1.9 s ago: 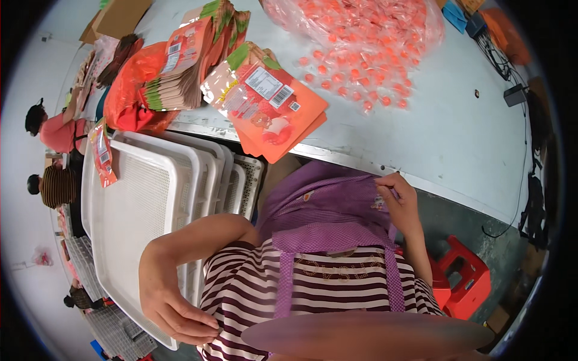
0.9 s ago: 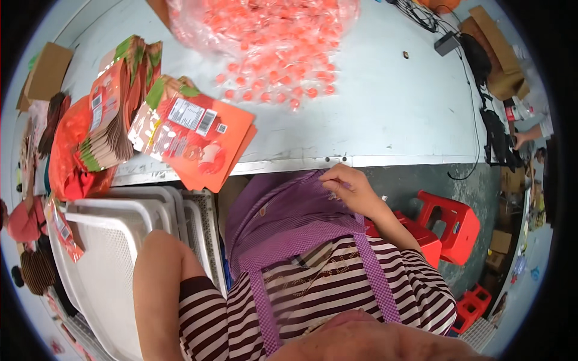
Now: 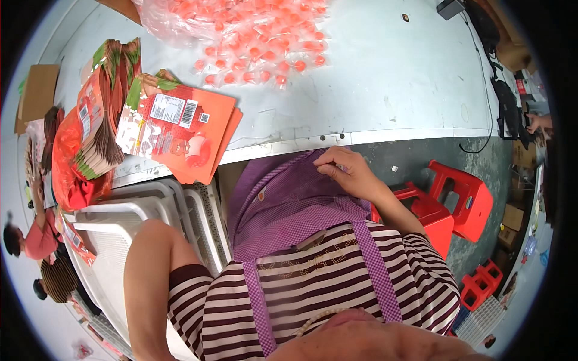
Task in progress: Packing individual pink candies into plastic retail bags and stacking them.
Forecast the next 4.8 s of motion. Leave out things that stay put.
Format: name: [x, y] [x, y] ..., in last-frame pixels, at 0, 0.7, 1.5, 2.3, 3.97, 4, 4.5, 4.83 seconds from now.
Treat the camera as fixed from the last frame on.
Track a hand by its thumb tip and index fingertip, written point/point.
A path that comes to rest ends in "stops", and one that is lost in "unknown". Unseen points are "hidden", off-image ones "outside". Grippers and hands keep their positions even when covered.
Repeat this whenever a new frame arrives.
pink lychee candy pouch: [175, 126] [175, 126] [169, 98] [190, 104] [172, 168] [170, 175] [203, 147] [203, 154]
left hand: outside [253, 247]/[256, 234] [197, 142]/[177, 127] [211, 155]/[194, 133] [214, 152]/[199, 147] [213, 155]/[199, 146] [225, 164]/[229, 149] [249, 171]/[246, 164]
right hand: [320, 169]/[317, 164] [309, 175]/[306, 169] [231, 119]/[227, 89] [182, 56]/[182, 44] [239, 130]/[237, 121] [240, 127]/[237, 116] [251, 136]/[243, 126] [244, 150]/[239, 135]

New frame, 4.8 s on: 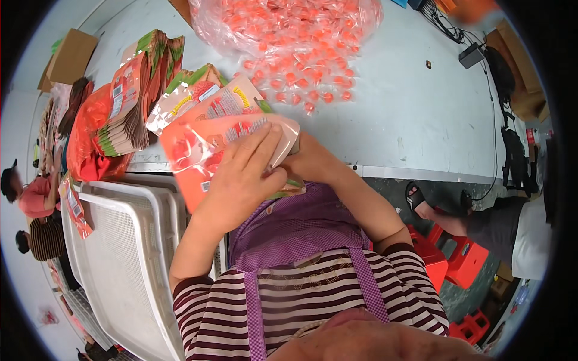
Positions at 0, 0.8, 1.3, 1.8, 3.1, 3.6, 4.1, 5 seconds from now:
pink lychee candy pouch: [228, 158] [204, 146] [201, 129] stops
bunch of wrapped pink candies: hidden [302, 86] [323, 99] [362, 115] [366, 121] [364, 121] [364, 124] [369, 132]
left hand: [269, 181]/[268, 174] [220, 157]/[218, 155] [206, 126]/[203, 127] [202, 124]/[199, 126] [204, 127]/[201, 127] stops
right hand: [266, 163]/[263, 149] [252, 146]/[245, 124] [311, 112]/[307, 99] [392, 137]/[398, 123] [370, 142]/[379, 126] [365, 128]/[371, 108] [350, 131]/[355, 110] [393, 104]/[397, 92]

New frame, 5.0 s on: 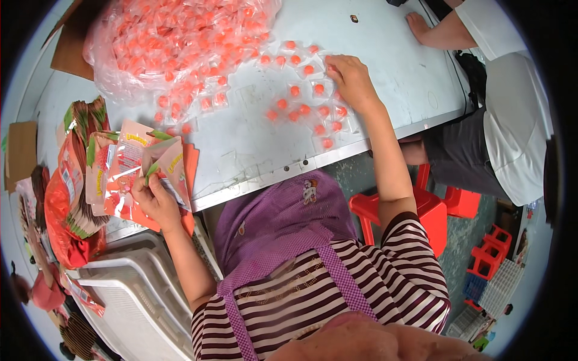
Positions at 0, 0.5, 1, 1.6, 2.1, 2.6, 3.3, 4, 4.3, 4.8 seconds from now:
pink lychee candy pouch: [149, 180] [148, 182] [146, 181] [202, 167] [231, 153] [195, 155] [204, 148] [203, 153] stops
bunch of wrapped pink candies: [312, 114] [312, 114] [312, 114] [303, 112] [292, 121] [295, 118] [283, 128] [277, 132] [277, 134] [269, 133]
small handful of wrapped pink candies: [309, 58] [307, 55] [320, 64] [347, 92] stops
left hand: [150, 176]/[148, 178] [150, 176]/[149, 178] [154, 175]/[151, 175] [234, 158]/[239, 143] [266, 137]/[268, 129] [247, 144]/[250, 134] [257, 133]/[260, 125] [242, 137]/[246, 129] [249, 140]/[248, 130] [243, 143]/[250, 132]
right hand: [328, 74]/[328, 60] [303, 69]/[308, 48] [300, 69]/[296, 55] [291, 111]/[276, 93] [280, 116]/[270, 96] [297, 159]/[285, 105] [279, 134]/[271, 107] [254, 112]/[247, 89] [256, 115]/[250, 92] [281, 141]/[260, 116]

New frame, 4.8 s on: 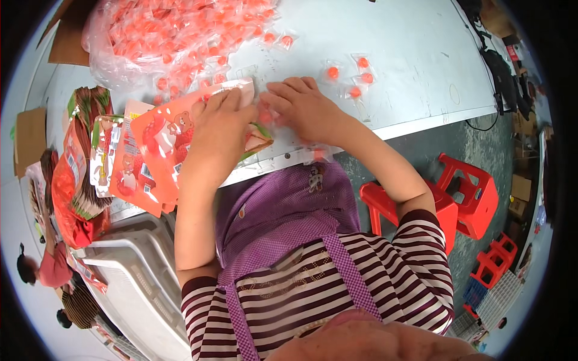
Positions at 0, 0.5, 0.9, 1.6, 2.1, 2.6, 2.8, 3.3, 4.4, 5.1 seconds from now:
pink lychee candy pouch: [199, 138] [233, 123] [231, 122] [231, 124] [223, 134] [246, 121] [249, 125] [245, 133] [246, 128] [247, 152]
bunch of wrapped pink candies: [274, 116] [283, 104] [278, 111] [288, 109] [286, 111] [296, 108] [292, 112] [283, 108] hidden hidden
small handful of wrapped pink candies: [355, 76] [355, 76] [355, 76] [355, 76] [355, 76] [355, 76] [355, 76] [355, 76] [325, 96] [268, 127]
left hand: [242, 127]/[250, 116] [266, 117]/[266, 108] [262, 113]/[262, 103] [258, 121]/[263, 111] [257, 128]/[265, 117] [286, 121]/[290, 112] [281, 123]/[283, 118] [271, 120]/[273, 116] [259, 124]/[263, 118] [263, 143]/[263, 137]
right hand: [287, 125]/[263, 98] [279, 101]/[273, 91] [269, 100]/[265, 65] [292, 110]/[280, 77] [302, 112]/[296, 96] [297, 87]/[296, 90] [291, 92]/[293, 94] [294, 122]/[291, 98] [316, 93]/[318, 89] [257, 118]/[266, 107]

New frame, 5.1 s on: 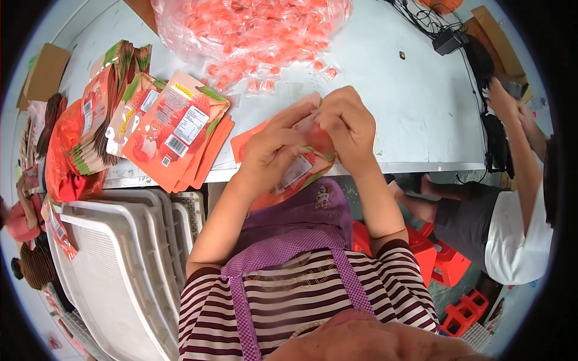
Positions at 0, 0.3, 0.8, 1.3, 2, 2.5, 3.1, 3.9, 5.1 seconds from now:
pink lychee candy pouch: [287, 152] [273, 164] [260, 164] [249, 184] [249, 196] [251, 196] [274, 167] [268, 189] [251, 210]
left hand: [303, 149]/[307, 142] [301, 142]/[302, 137] [273, 149]/[270, 140] [252, 171]/[254, 162] [255, 197]/[261, 184] [260, 197]/[265, 180] [259, 188]/[266, 156] [241, 193]/[240, 181] [253, 215]/[249, 198]
right hand: [321, 122]/[321, 118] [312, 151]/[311, 142] [282, 201]/[290, 163] [276, 212]/[275, 181] [296, 202]/[292, 195] [302, 204]/[288, 199] [300, 192]/[312, 157] [305, 172]/[317, 163] [292, 192]/[287, 187]

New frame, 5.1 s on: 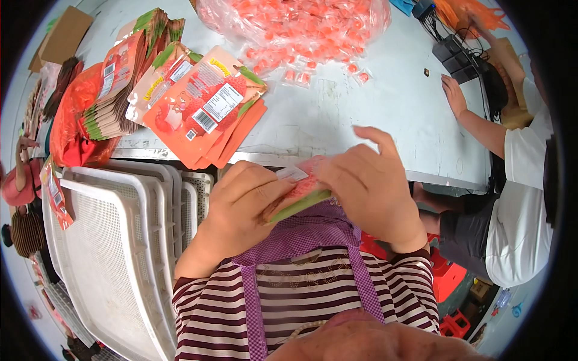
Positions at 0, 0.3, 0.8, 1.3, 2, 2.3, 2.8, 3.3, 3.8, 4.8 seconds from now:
pink lychee candy pouch: [301, 190] [305, 204] [289, 212] [95, 209] [75, 190] [70, 186] [71, 202] stops
pink lychee candy pouch: [204, 106] [204, 106] [204, 106] [204, 106] [204, 106] [204, 106] [204, 106] [199, 104] [202, 128] [224, 169]
left hand: [284, 200]/[289, 180] [299, 210]/[297, 198] [268, 221]/[272, 209] [116, 242]/[113, 226] [94, 215]/[68, 190] [88, 202]/[60, 190] [151, 216]/[133, 180] [237, 167]/[230, 142] [253, 139]/[242, 124] [268, 184]/[259, 181]
right hand: [330, 180]/[328, 175] [330, 192]/[325, 189] [343, 184]/[338, 179] [311, 178]/[328, 147] [302, 183]/[300, 168] [303, 189]/[303, 172] [271, 131]/[278, 103] [253, 89]/[260, 81] [261, 138]/[267, 137] [282, 175]/[275, 156]

